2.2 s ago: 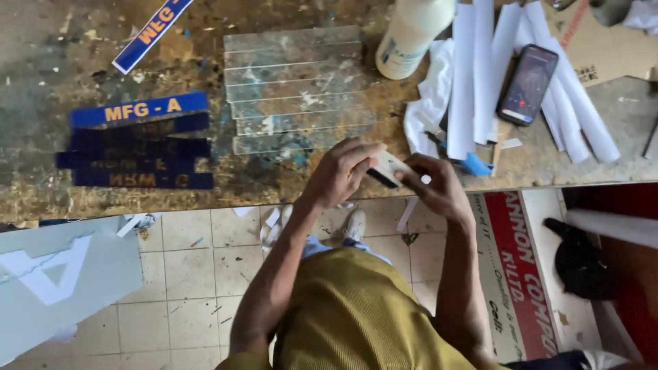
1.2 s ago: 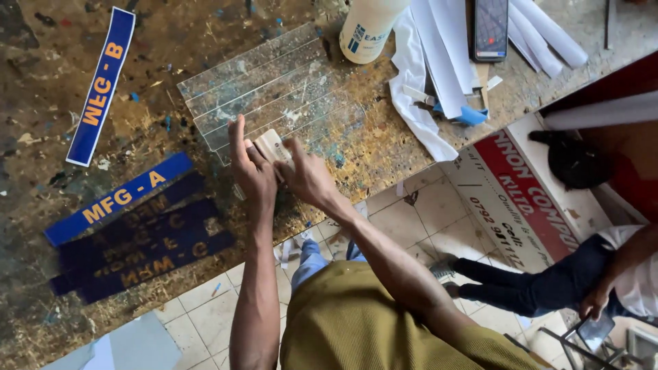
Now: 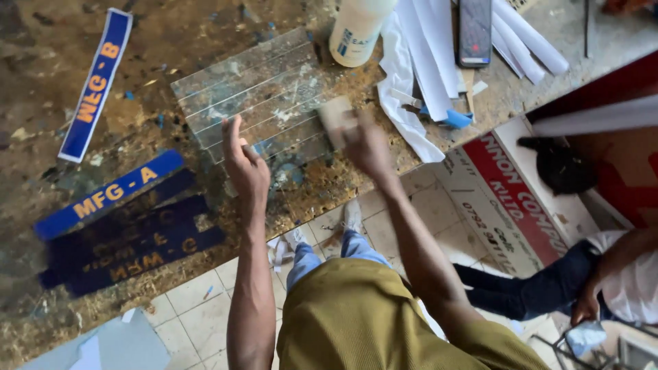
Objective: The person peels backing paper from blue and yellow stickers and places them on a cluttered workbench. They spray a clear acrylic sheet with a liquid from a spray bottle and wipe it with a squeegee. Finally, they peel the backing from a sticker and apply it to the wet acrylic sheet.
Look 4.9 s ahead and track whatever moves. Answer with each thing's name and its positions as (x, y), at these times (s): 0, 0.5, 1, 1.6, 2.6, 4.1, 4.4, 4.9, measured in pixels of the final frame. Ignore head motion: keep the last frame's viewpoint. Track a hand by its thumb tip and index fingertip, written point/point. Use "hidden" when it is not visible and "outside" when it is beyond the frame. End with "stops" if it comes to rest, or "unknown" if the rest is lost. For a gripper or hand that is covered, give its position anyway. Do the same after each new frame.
white squeegee with black edge: (336, 120) (240, 125) (381, 86) (301, 104) (325, 46) outside outside (349, 116)
left hand: (244, 144)/(239, 117) (234, 141)/(211, 122) (241, 135)/(217, 121) (225, 131)/(216, 112) (226, 98)/(208, 85) (211, 98)/(193, 86) (186, 119)/(213, 104) (336, 139)/(343, 162)
right hand: (339, 131)/(346, 114) (244, 141)/(248, 120) (384, 96)/(393, 80) (303, 117)/(313, 94) (330, 52)/(335, 35) outside (290, 8)/outside (353, 101)/(358, 96)

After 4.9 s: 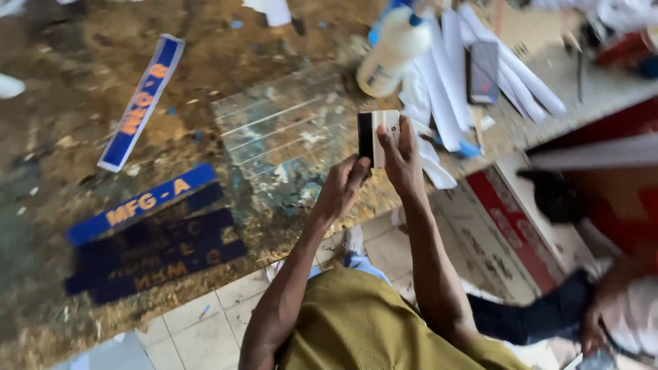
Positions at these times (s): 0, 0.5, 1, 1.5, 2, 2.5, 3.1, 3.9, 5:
white squeegee with black edge: (378, 138) (426, 192) (382, 159) (300, 172) (354, 123) (315, 114) (307, 89) (270, 106) (425, 172)
left hand: (366, 158)/(370, 180) (422, 106)/(417, 126) (290, 167)/(280, 151) (246, 204)/(235, 186) (229, 189)/(220, 173) (216, 175)/(210, 162) (192, 143)/(191, 135) (170, 139)/(175, 129) (420, 155)/(422, 155)
right hand: (383, 124)/(385, 121) (429, 181)/(424, 176) (381, 162)/(387, 156) (292, 175)/(308, 165) (347, 120)/(358, 121) (310, 115)/(321, 113) (303, 86)/(316, 91) (263, 102)/(277, 103) (428, 167)/(433, 143)

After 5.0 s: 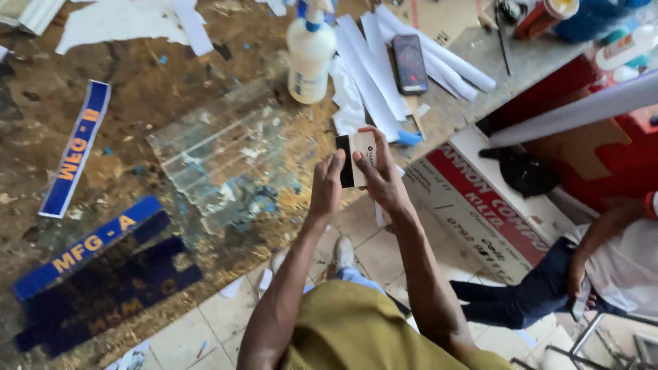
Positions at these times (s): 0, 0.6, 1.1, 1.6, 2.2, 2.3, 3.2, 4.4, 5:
white squeegee with black edge: (356, 159) (400, 172) (381, 166) (316, 195) (221, 236) (234, 235) (368, 123) stops
white spray bottle with blue nozzle: (309, 60) (309, 60) (309, 60) (309, 60) (309, 60) (309, 60) (309, 60) (381, 214) (360, 239)
left hand: (347, 144)/(356, 145) (395, 130)/(396, 144) (379, 186)/(379, 205) (269, 203)/(263, 190) (208, 249)/(186, 240) (209, 245)/(188, 238) (351, 150)/(331, 140) (399, 224)/(362, 180) (380, 244)/(353, 206)
right hand: (351, 153)/(356, 130) (402, 165)/(395, 146) (389, 155)/(387, 143) (311, 188)/(313, 166) (210, 240)/(203, 220) (228, 230)/(226, 209) (360, 110)/(363, 90) (350, 173)/(356, 161) (336, 192)/(333, 191)

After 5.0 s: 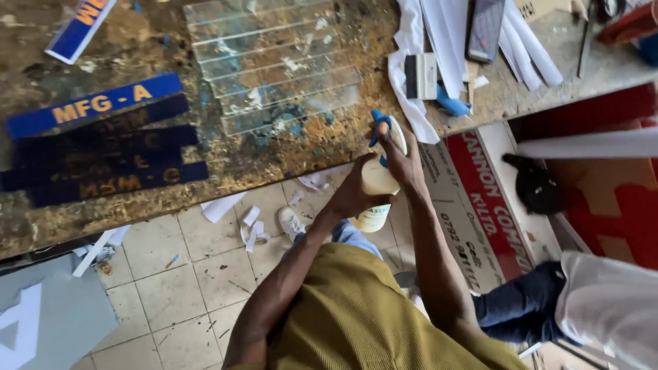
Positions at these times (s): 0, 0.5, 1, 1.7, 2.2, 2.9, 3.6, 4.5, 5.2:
white spray bottle with blue nozzle: (377, 188) (346, 194) (324, 202) (380, 201) (399, 182) outside outside stops
blue and yellow MFG-B sticker: (82, 25) (82, 25) (82, 25) (82, 25) (82, 25) (82, 25) (82, 25) (117, 6) outside
left hand: (396, 199)/(378, 154) (317, 163)/(325, 152) (284, 182)/(295, 168) (377, 161)/(391, 166) (407, 158)/(401, 139) (333, 82)/(324, 75) (369, 37)/(411, 24) outside outside
right hand: (376, 126)/(370, 128) (308, 146)/(316, 157) (270, 178)/(280, 180) (386, 150)/(382, 164) (421, 125)/(399, 134) outside (419, 40)/(396, 13) outside outside

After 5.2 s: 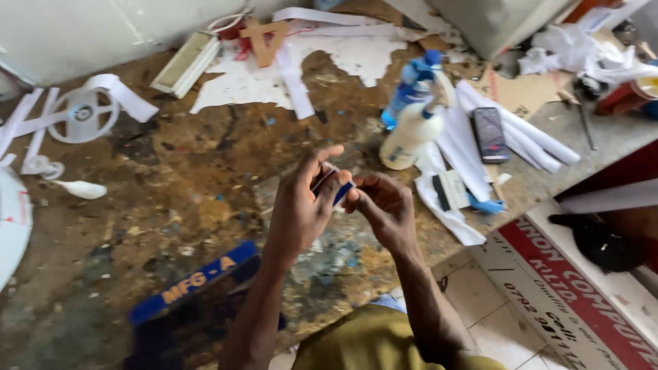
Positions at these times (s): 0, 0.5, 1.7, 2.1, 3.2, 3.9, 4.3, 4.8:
blue and yellow MFG-B sticker: (340, 191) (446, 257) (366, 357) (432, 313) (405, 307) (417, 316) (417, 306) (419, 282)
left hand: (342, 174)/(338, 150) (461, 251)/(454, 255) (384, 337)/(383, 341) (449, 302)/(441, 304) (430, 296)/(424, 302) (437, 302)/(433, 305) (436, 296)/(429, 299) (439, 279)/(408, 277)
right hand: (346, 193)/(347, 185) (469, 248)/(459, 252) (403, 342)/(394, 347) (472, 305)/(470, 312) (441, 296)/(434, 304) (455, 305)/(447, 311) (456, 300)/(453, 306) (445, 276)/(443, 282)

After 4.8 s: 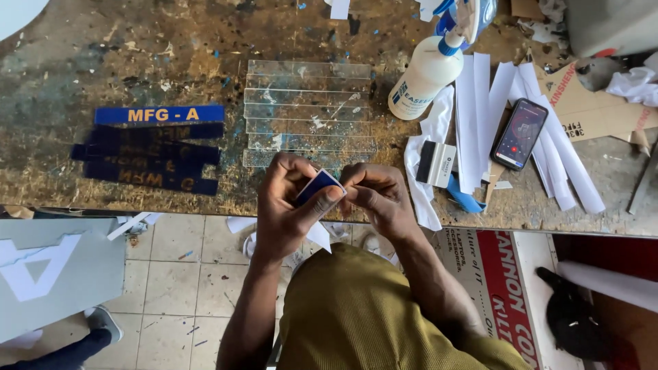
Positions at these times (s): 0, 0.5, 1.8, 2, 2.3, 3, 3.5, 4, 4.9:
blue and yellow MFG-B sticker: (319, 188) (317, 188) (324, 192) (324, 196) (323, 205) (323, 209) (323, 209) (322, 209) (338, 196)
left hand: (336, 192)/(311, 177) (336, 189)/(312, 174) (342, 185)/(346, 204) (345, 192)/(344, 211) (346, 201)/(344, 218) (348, 207)/(346, 222) (349, 207)/(345, 221) (347, 206)/(345, 221) (352, 198)/(329, 172)
right hand: (341, 191)/(340, 199) (347, 192)/(340, 199) (348, 185)/(344, 187) (351, 192)/(345, 192) (353, 202)/(347, 202) (356, 206)/(348, 207) (356, 206)/(346, 208) (354, 207)/(348, 209) (357, 198)/(357, 202)

